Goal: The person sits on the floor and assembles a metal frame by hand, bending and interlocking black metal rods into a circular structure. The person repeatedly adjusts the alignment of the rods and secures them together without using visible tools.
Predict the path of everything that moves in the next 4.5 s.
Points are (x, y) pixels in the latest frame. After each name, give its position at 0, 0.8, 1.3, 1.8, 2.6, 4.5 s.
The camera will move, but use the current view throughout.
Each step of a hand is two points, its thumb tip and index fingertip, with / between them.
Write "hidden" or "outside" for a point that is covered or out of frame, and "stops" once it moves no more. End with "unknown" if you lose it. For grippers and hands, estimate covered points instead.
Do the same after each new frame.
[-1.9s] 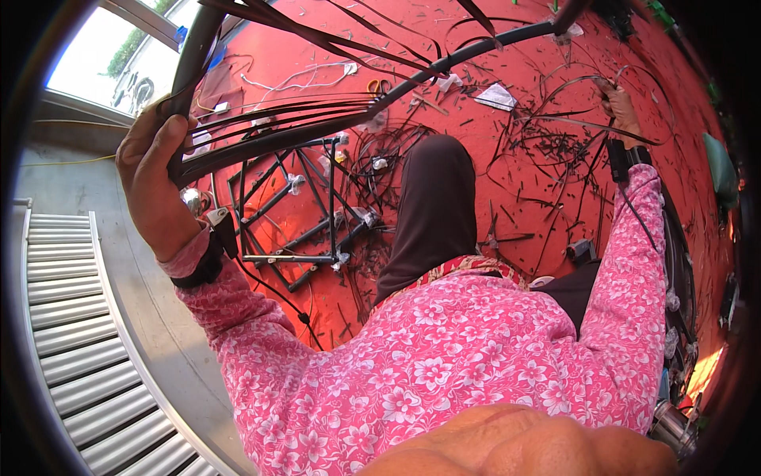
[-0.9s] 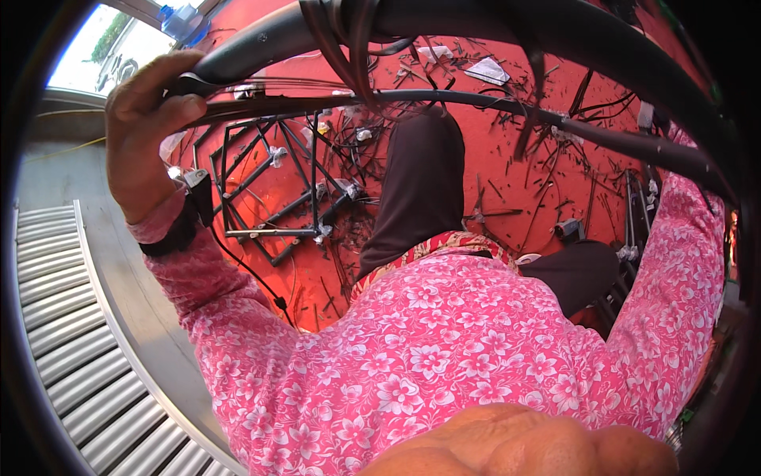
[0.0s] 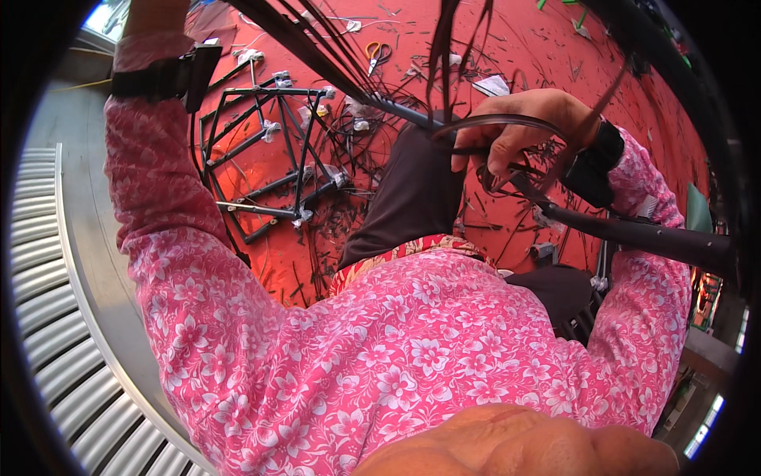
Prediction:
black metal frame with woven straps: (416, 113) (420, 116) (424, 118) (444, 135) (473, 139) (298, 68)
dark brown rattan strip: (511, 131) (500, 193) (485, 220) (515, 221) (547, 206) hidden
right hand: (495, 174)/(463, 173) (427, 188)/(405, 188) (438, 205)/(430, 211) (479, 153)/(470, 162) (576, 201)/(573, 202) (684, 127)/(673, 114)

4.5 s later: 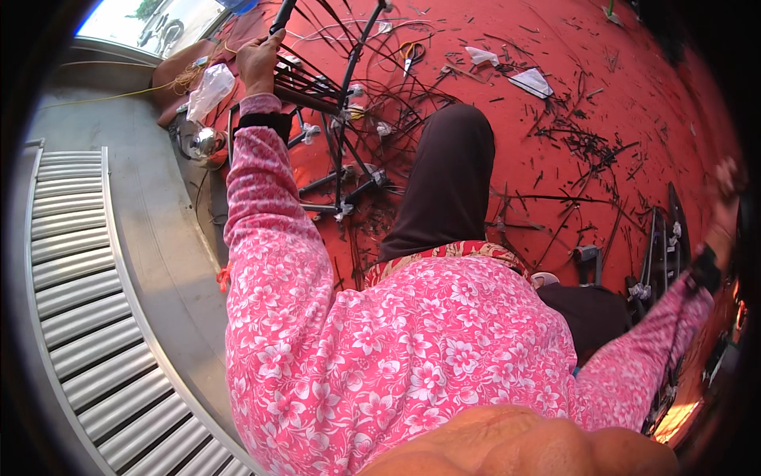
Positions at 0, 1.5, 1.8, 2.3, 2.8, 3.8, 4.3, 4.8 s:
black metal frame with woven straps: (339, 71) (346, 40) (341, 12) outside outside outside (483, 16) (474, 27)
dark brown rattan strip: hidden hidden (498, 21) (484, 27) (576, 34) (638, 49) (604, 68) (597, 70)
left hand: (283, 30)/(277, 39) (298, 12)/(285, 19) outside outside outside outside outside outside

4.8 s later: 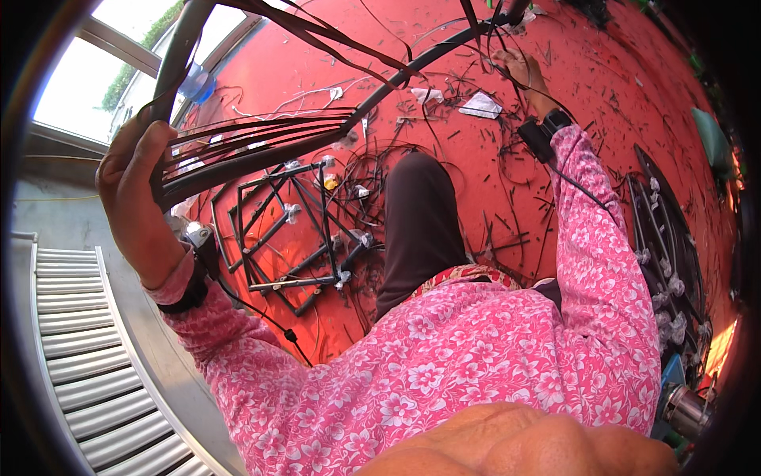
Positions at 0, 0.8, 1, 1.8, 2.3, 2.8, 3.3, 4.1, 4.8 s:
black metal frame with woven straps: (363, 95) (357, 90) (355, 91) (358, 100) (366, 110) (375, 107) (367, 108) (418, 125) (417, 140)
dark brown rattan strip: (505, 69) (534, 81) (540, 87) (500, 62) (524, 40) (510, 33) (521, 80) (497, 166) (467, 196)
left hand: (157, 125)/(160, 113) (142, 110)/(158, 113) (146, 107)/(162, 108) (152, 122)/(160, 112) (173, 125)/(177, 106) (177, 120)/(180, 101) (178, 118)/(180, 106) (371, 133)/(361, 128) (387, 154)/(374, 152)
right hand: (496, 55)/(501, 60) (543, 113)/(547, 114) (538, 106)/(551, 89) (492, 68)/(488, 36) (486, 41)/(479, 25) (472, 41)/(473, 36) (526, 83)/(518, 69) (488, 150)/(496, 146) (467, 216)/(466, 199)

